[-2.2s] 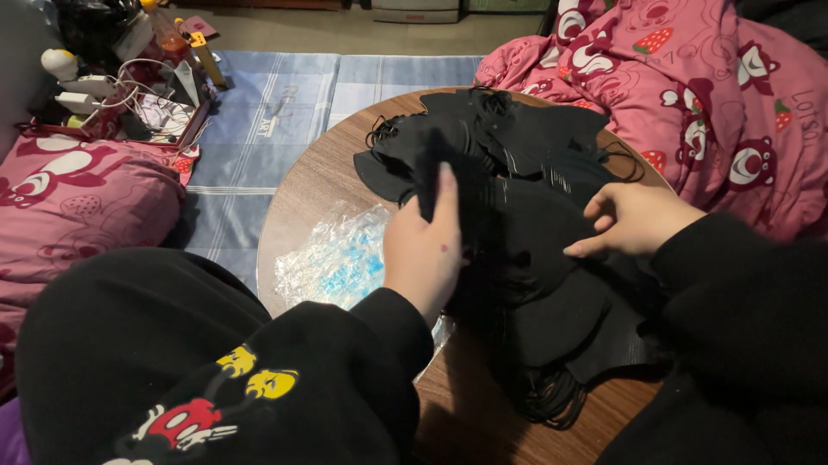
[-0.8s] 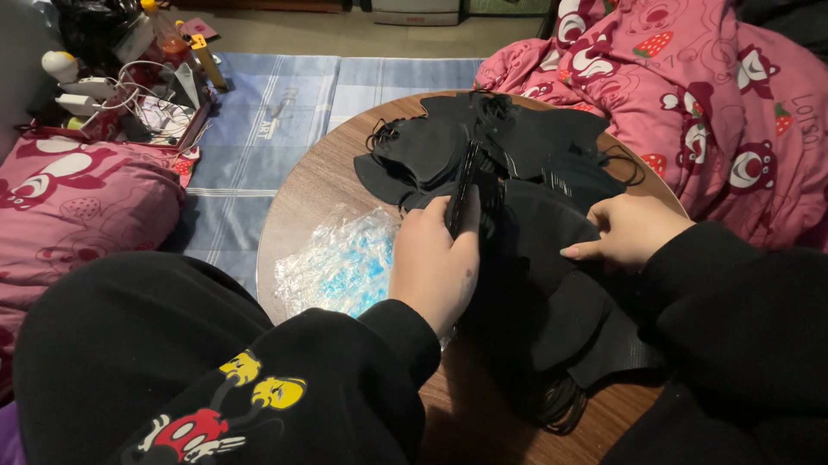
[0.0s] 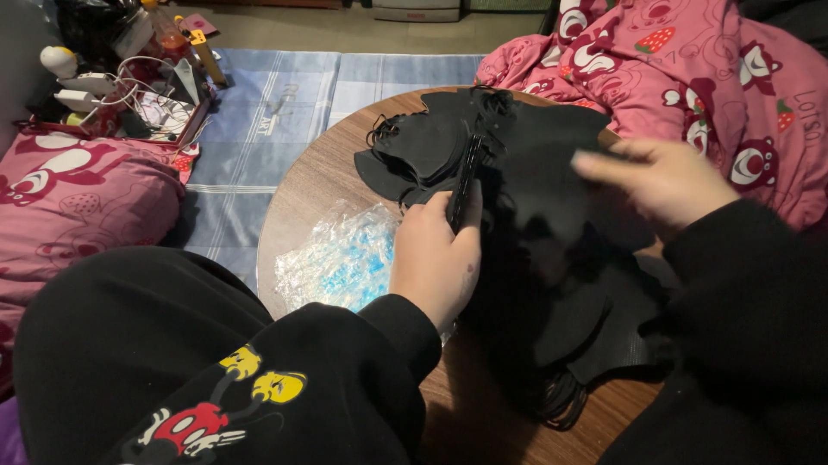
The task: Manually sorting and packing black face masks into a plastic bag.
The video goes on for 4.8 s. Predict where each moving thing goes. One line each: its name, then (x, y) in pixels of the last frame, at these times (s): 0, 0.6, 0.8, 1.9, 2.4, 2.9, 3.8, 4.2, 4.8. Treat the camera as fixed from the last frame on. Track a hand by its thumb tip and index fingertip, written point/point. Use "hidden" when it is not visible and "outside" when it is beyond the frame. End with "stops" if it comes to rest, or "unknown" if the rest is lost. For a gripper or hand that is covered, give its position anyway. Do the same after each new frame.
stack of black face masks: (471, 189) (455, 200) (477, 207) (521, 242) (515, 256) (485, 210) (469, 216) (470, 218) (478, 212)
black face mask: (556, 194) (550, 194) (538, 202) hidden hidden hidden hidden hidden hidden
black face mask: hidden hidden hidden hidden hidden hidden (551, 237) (673, 84) (539, 193)
left hand: (474, 207)/(466, 210) (458, 175)/(515, 205) (477, 178)/(538, 219) (524, 230)/(532, 263) (516, 237)/(511, 278) (455, 176)/(474, 215) (441, 177)/(467, 216) (449, 177)/(475, 219) (484, 180)/(534, 206)
right hand: (587, 164)/(597, 162) (583, 133)/(576, 141) (547, 163)/(542, 147) (514, 179)/(502, 127) (501, 216)/(476, 191) (563, 218)/(545, 186) (573, 254)/(603, 240) (732, 53)/(687, 50) (552, 164)/(551, 137)

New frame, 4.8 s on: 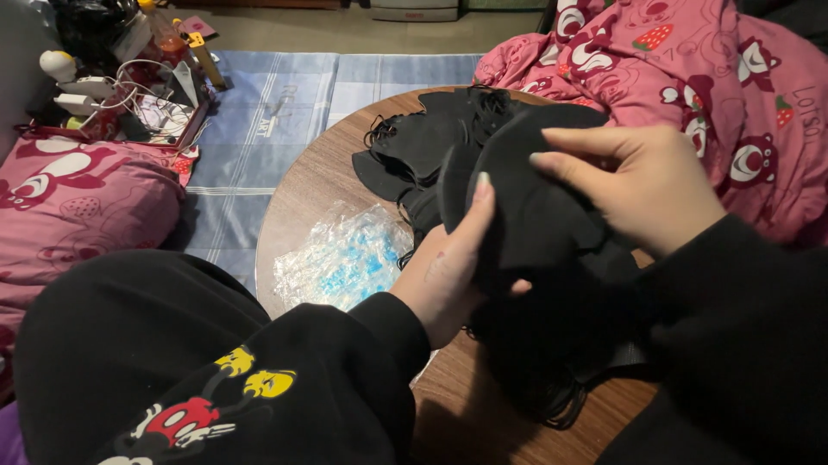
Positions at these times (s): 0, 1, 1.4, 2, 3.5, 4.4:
stack of black face masks: (476, 213) (519, 228) (517, 253) (494, 208) (462, 197) (426, 183)
black face mask: hidden hidden hidden hidden (544, 238) (551, 202)
left hand: (481, 181)/(532, 207) (512, 214)/(533, 246) (521, 242)/(518, 271) (470, 180)/(486, 229) (450, 164)/(469, 216) (403, 155)/(438, 195)
right hand: (550, 165)/(549, 138) (525, 175)/(518, 126) (489, 220)/(476, 195) (560, 235)/(556, 186) (563, 248)/(589, 211) (581, 187)/(585, 173)

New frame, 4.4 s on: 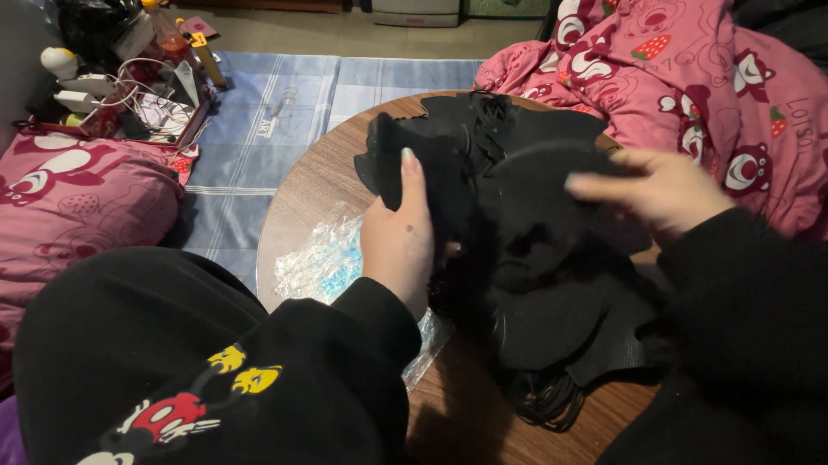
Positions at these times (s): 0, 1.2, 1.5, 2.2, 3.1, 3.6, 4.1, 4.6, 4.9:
stack of black face masks: (427, 183) (519, 230) (523, 240) (508, 242) (530, 243) stops
clear plastic bag: hidden hidden hidden hidden (342, 267) (342, 267) (374, 280) (375, 288) (366, 280)
black face mask: (550, 204) (527, 230) hidden hidden hidden hidden hidden hidden hidden
left hand: (405, 155)/(439, 195) (519, 210)/(544, 240) (514, 224)/(526, 248) (506, 215)/(506, 256) (520, 224)/(518, 265) (396, 250)/(360, 263) (364, 231)/(341, 237) (344, 224)/(329, 224) (354, 197)/(280, 190)
right hand: (580, 190)/(583, 176) (532, 192)/(512, 163) (525, 187)/(518, 131) (514, 225)/(511, 149) (540, 222)/(527, 232) (548, 209)/(541, 221) (547, 214)/(544, 227) (546, 217)/(542, 224) (542, 218)/(537, 223)

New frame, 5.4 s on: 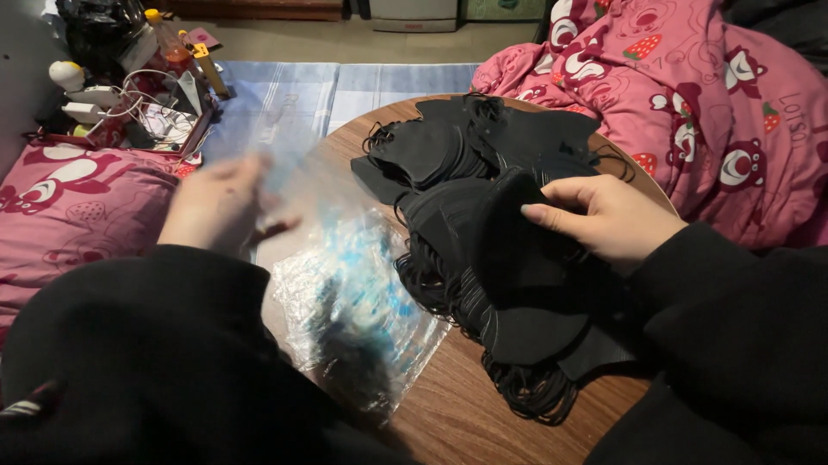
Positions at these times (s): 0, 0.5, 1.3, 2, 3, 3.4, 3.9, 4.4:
stack of black face masks: (520, 239) (489, 237) (510, 253) (511, 247) (517, 231) (503, 237) (423, 152) (528, 191)
clear plastic bag: (317, 220) (434, 218) (497, 233) (441, 182) (534, 228) (538, 242) (423, 146) (522, 182)
left hand: (275, 159)/(267, 172) (447, 195)/(455, 213) (472, 213)/(493, 179) (487, 224)/(499, 190) (438, 198)/(434, 182) (484, 209)/(466, 246) (400, 165)/(412, 180) (438, 169)/(446, 195)
right hand: (531, 217)/(526, 221) (504, 222)/(485, 202) (528, 212)/(517, 217) (515, 201)/(498, 204) (495, 223)/(530, 202) (489, 246)/(499, 219) (587, 114)/(519, 172) (556, 163)/(541, 162)

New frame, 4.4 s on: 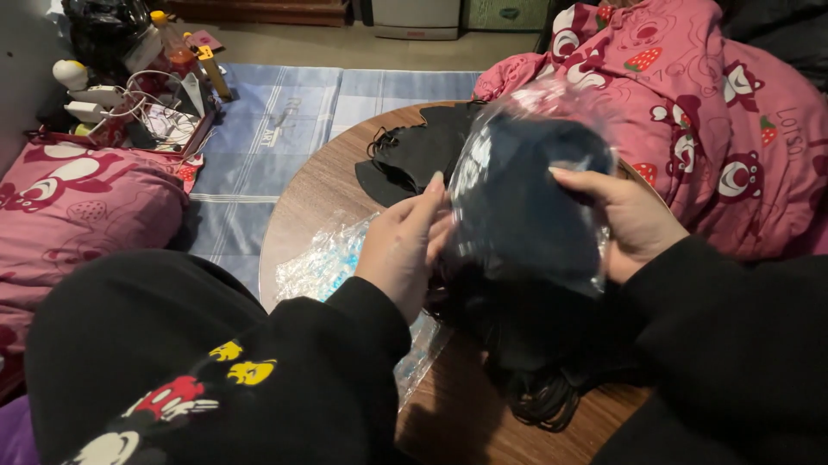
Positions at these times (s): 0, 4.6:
left hand: (447, 173)/(452, 198) (391, 221)/(415, 217)

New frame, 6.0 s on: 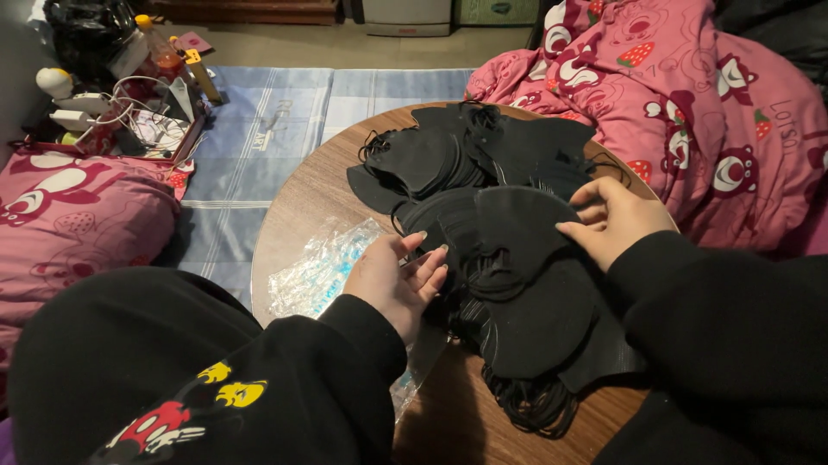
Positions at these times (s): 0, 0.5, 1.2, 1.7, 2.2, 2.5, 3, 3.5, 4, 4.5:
black face mask: (524, 235) (522, 237) (565, 180) (512, 280) (495, 265) (491, 264) (486, 260) (505, 272) (514, 274) (513, 277)
black face mask: hidden hidden hidden hidden hidden (543, 242) (602, 178) (528, 266) (523, 272) (521, 277)
left hand: (396, 241)/(418, 238) (398, 242)/(421, 237) (403, 235)/(429, 230) (542, 268)/(532, 295) (494, 232)/(501, 257) (491, 234)/(499, 260) (476, 234)/(514, 261) (500, 240)/(541, 277) (507, 247)/(537, 287) (505, 249)/(518, 285)
right hand: (569, 233)/(575, 208) (570, 234)/(574, 209) (612, 162)/(612, 148) (498, 225)/(493, 204) (546, 234)/(580, 206) (529, 239)/(546, 221) (635, 137)/(615, 138) (519, 226)/(516, 203) (515, 232)/(503, 214) (508, 230)/(508, 215)

